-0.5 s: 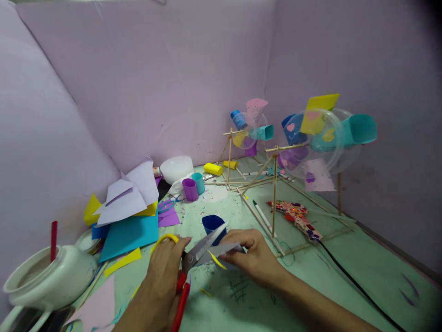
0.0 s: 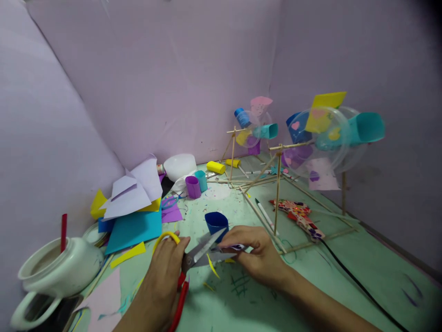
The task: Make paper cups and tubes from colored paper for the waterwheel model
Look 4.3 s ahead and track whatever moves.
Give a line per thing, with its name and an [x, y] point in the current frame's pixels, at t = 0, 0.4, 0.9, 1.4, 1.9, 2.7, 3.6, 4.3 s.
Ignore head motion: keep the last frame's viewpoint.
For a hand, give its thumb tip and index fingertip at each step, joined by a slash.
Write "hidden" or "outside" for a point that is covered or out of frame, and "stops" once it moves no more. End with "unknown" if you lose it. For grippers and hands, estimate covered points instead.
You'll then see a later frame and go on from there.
scissors with red and yellow handles: [187, 261] [188, 262] [190, 264] [194, 265] [192, 265] [193, 266] [192, 267] [171, 255]
small purple paper piece: [233, 248] [237, 249] [236, 250] [238, 244] [234, 248] [234, 249] [232, 250] [220, 258]
left hand: [178, 266]/[188, 240] [177, 271]/[192, 242] [175, 269]/[192, 244] [176, 279]/[193, 245] [178, 282]/[195, 247] [180, 277]/[195, 248] [180, 278]/[196, 250] [199, 268]/[187, 249]
right hand: [228, 250]/[218, 250] [229, 250]/[217, 253] [229, 253]/[217, 256] [226, 247]/[221, 251] [223, 254]/[218, 256] [221, 257]/[217, 258] [218, 256]/[218, 262] [214, 264]/[208, 261]

